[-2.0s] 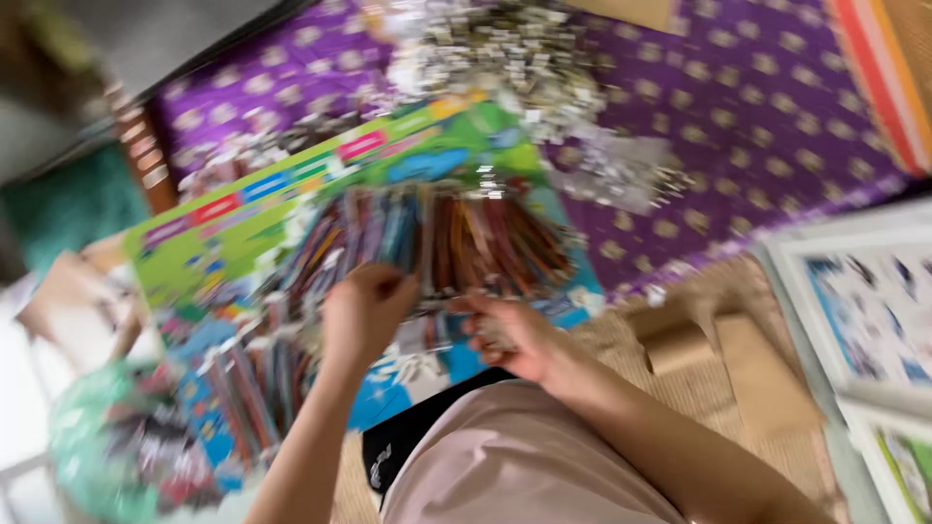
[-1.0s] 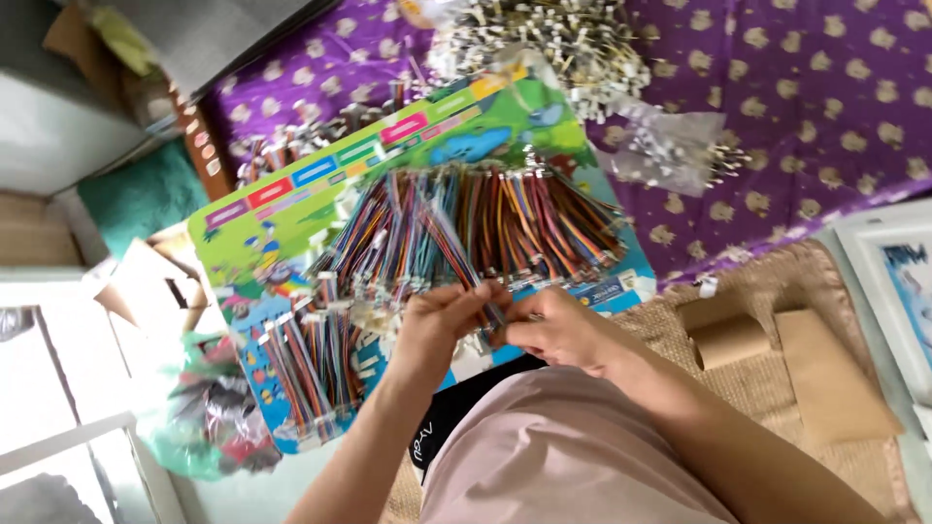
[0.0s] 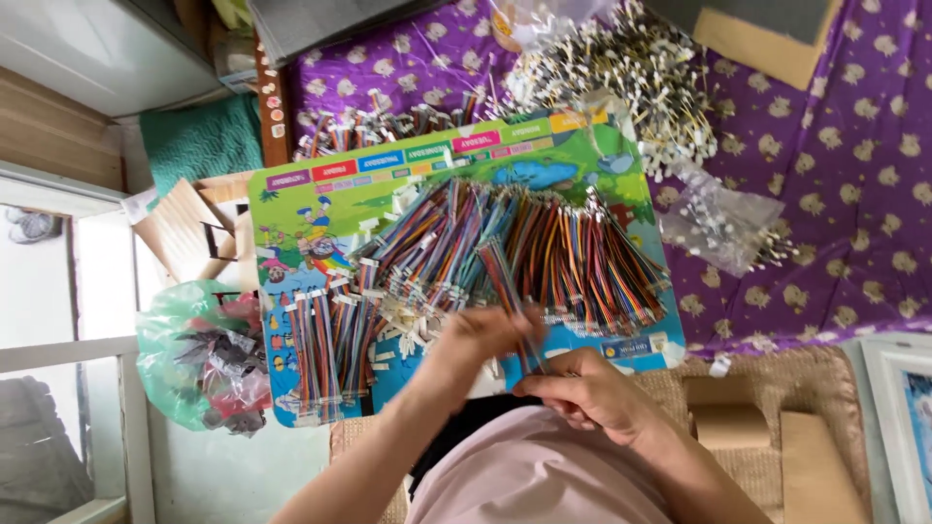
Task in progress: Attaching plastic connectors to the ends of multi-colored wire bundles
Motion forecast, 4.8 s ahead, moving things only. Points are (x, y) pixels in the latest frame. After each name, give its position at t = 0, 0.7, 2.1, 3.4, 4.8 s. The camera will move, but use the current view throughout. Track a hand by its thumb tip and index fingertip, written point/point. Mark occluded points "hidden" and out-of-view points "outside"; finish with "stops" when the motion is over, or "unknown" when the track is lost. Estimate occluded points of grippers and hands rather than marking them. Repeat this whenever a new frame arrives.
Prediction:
multi-colored wire bundle: (510, 306) (506, 307) (495, 386) (477, 382) hidden
white plastic connector: hidden hidden hidden (537, 326) (538, 376)
left hand: (527, 326)/(538, 329) (519, 314)/(538, 322) (543, 339)/(539, 351) (533, 357)/(535, 367) (530, 388)/(535, 388)
right hand: (521, 388)/(532, 407) (515, 382)/(548, 399) (545, 307)/(533, 322) (543, 329)/(531, 309) (530, 359)/(526, 358)

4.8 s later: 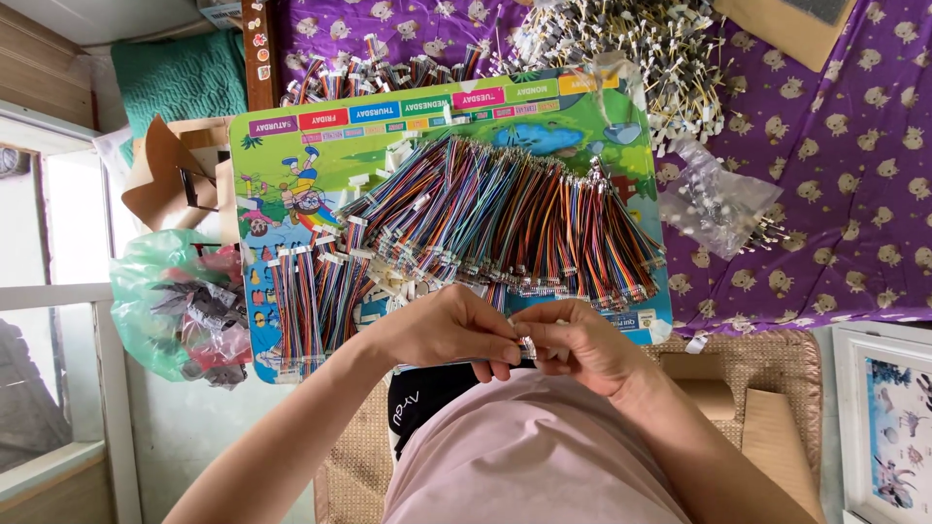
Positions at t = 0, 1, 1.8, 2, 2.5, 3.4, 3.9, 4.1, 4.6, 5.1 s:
multi-colored wire bundle: hidden (436, 344) (439, 350) (438, 353) (497, 316) (347, 270) stops
multi-colored wire bundle: hidden hidden hidden hidden hidden hidden (529, 251) (539, 247) (501, 242) (491, 259)
handful of white plastic connectors: hidden (576, 348) (567, 328) (564, 324) (563, 316) (580, 309) (537, 321) (546, 334) (567, 351) (581, 332)
white plastic connector: (527, 346) (525, 327) (522, 328) (521, 324) (520, 315) (362, 222) stops
left hand: (516, 358)/(522, 359) (510, 345)/(507, 351) (509, 345)/(504, 350) (511, 341)/(511, 350) (510, 326)/(504, 347) (383, 228)/(370, 215) (508, 280)/(502, 290) (489, 289)/(483, 302) (523, 300)/(506, 293) (493, 224)/(505, 222)
right hand: (518, 328)/(514, 327) (537, 326)/(524, 321) (520, 334)/(522, 327) (522, 333)/(524, 326) (520, 321)/(519, 314) (574, 260)/(547, 275) (519, 279)/(499, 305) (522, 295)/(518, 312) (530, 320)/(532, 340) (522, 327)/(538, 350)

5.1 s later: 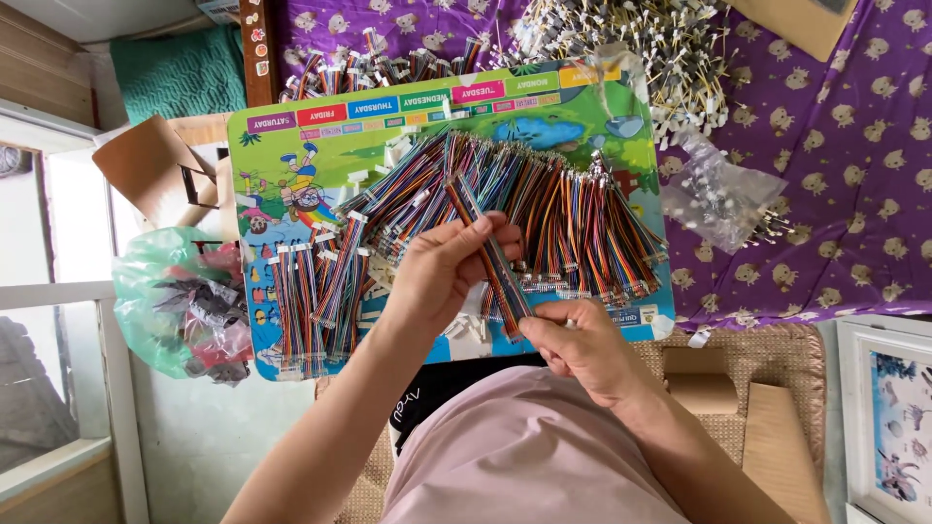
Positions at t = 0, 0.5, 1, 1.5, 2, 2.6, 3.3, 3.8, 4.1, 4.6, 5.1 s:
multi-colored wire bundle: (489, 258) (493, 327) (482, 349) (478, 352) (479, 343) (470, 331) (441, 340) (443, 335) (441, 336) stops
handful of white plastic connectors: (580, 331) (594, 311) (578, 326) (568, 329) (564, 328) (575, 327) (589, 326) (585, 325) (580, 314) (581, 328) (579, 335)
white plastic connector: hidden hidden hidden hidden (519, 299) (530, 311) (533, 320) (532, 321) (529, 322) (528, 328) (527, 331)
left hand: (491, 222)/(503, 220) (540, 271)/(541, 275) (548, 300)/(545, 314) (529, 305)/(533, 319) (519, 326)/(525, 330) (522, 330)/(528, 334) (515, 335)/(518, 338) (512, 334)/(515, 336) (510, 335)/(513, 337) (508, 343)/(516, 342) (509, 347)/(516, 345)
right hand: (521, 326)/(537, 350) (565, 265)/(568, 305) (548, 265)/(536, 290) (546, 277)/(528, 285) (531, 304)/(519, 286) (535, 315)/(522, 300) (542, 322)/(530, 309) (536, 324)/(529, 310) (534, 325)/(527, 311) (536, 330)/(526, 316) (535, 333)/(526, 320)

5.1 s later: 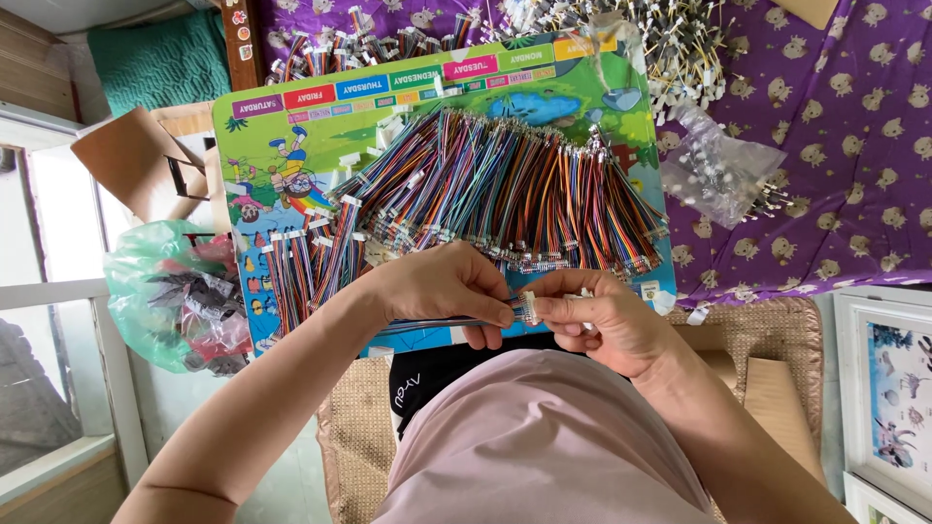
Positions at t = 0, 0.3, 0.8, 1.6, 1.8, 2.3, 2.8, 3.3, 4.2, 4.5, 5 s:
multi-colored wire bundle: (441, 322) (444, 323) (440, 327) (494, 322) (492, 307) (329, 280) (343, 268) stops
handful of white plastic connectors: (582, 309) (580, 298) (577, 301) (560, 312) (564, 307) hidden hidden hidden hidden hidden hidden
white plastic connector: (530, 307) (529, 308) (527, 308) (515, 314) (517, 304) (349, 231) (352, 218) stops
left hand: (512, 322)/(519, 321) (512, 324)/(521, 322) (511, 320)/(514, 322) (502, 322)/(498, 341) (507, 313)/(493, 336) (351, 237)/(362, 239) (571, 290)/(602, 206) (604, 280)/(627, 247) (490, 255)/(505, 242) (498, 288)/(513, 270) (559, 299)/(572, 312)
right hand: (538, 309)/(528, 296) (534, 312)/(528, 300) (528, 309)/(526, 301) (516, 318)/(515, 308) (520, 308)/(521, 299) (540, 290)/(536, 297) (654, 236)/(645, 216) (647, 247)/(637, 244) (573, 249)/(558, 268) (533, 280)/(519, 308) (543, 308)/(563, 342)

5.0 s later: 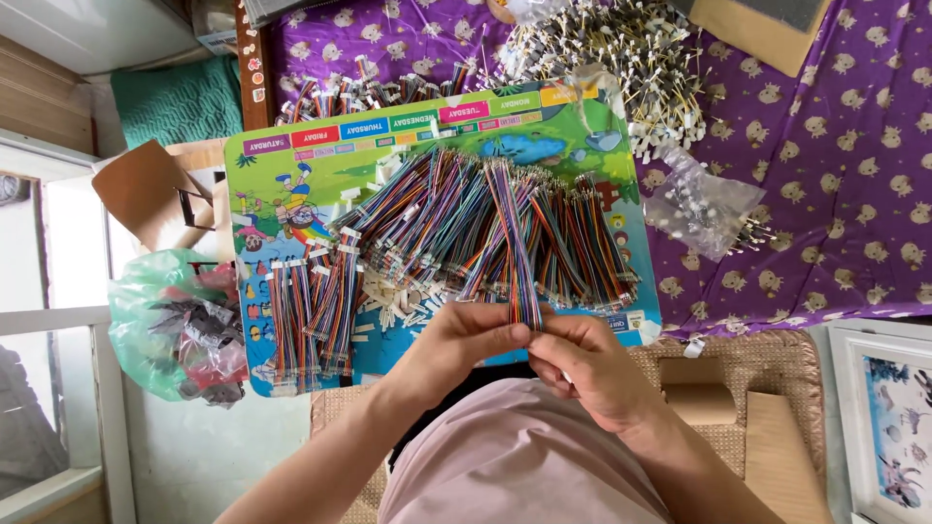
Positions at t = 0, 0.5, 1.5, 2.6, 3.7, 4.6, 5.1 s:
multi-colored wire bundle: (514, 247) (545, 275) (503, 294) (490, 358) (482, 356) (463, 369) (434, 360)
handful of white plastic connectors: hidden (597, 386) hidden hidden hidden (560, 328) (576, 340)
left hand: (533, 325)/(546, 338) (503, 299)/(549, 310) (481, 209)/(499, 208) (541, 310)/(536, 327) (536, 307)/(516, 333) (522, 339)/(522, 351) (503, 342)/(503, 347)
right hand: (522, 335)/(540, 368) (552, 353)/(529, 370) (534, 367)/(563, 390) (544, 285)/(529, 281) (531, 281)/(520, 284) (534, 300)/(521, 287) (532, 318)/(518, 311)

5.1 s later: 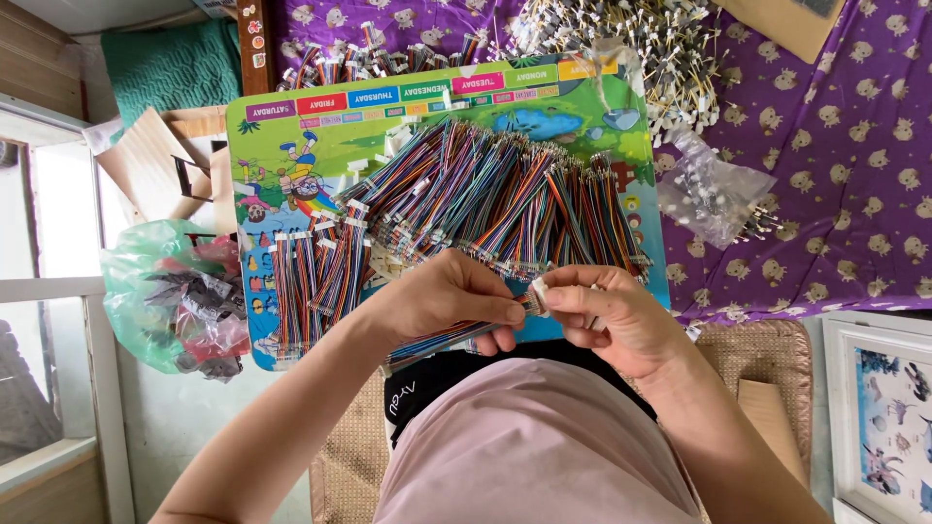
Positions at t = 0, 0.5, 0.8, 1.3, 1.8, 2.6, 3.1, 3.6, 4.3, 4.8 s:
multi-colored wire bundle: (449, 335) (443, 329) (443, 327) (440, 324) (441, 328) (493, 313) (492, 290) (490, 296) (482, 315) (323, 239)
handful of white plastic connectors: (594, 317) (594, 320) (596, 322) (587, 298) (580, 305) (578, 309) (574, 292) (568, 297) (555, 304) (563, 303)
white plastic connector: (539, 293) (537, 299) (535, 304) (532, 307) (529, 312) (529, 310) (527, 288) (523, 292) (512, 304) (365, 208)
left hand: (522, 316)/(521, 323) (521, 317)/(522, 322) (520, 322)/(519, 325) (518, 323)/(521, 325) (517, 325)/(517, 329) (510, 320)/(512, 341) (511, 299)/(498, 315) (502, 301)/(493, 317) (498, 296)/(506, 317) (391, 263)/(388, 262)
right hand: (549, 295)/(534, 287) (550, 304)/(535, 291) (549, 307)/(533, 290) (538, 311)/(529, 300) (531, 314)/(529, 307) (526, 310)/(525, 305) (529, 293)/(530, 286) (525, 297)/(523, 290) (509, 304)/(510, 299) (546, 252)/(529, 282)

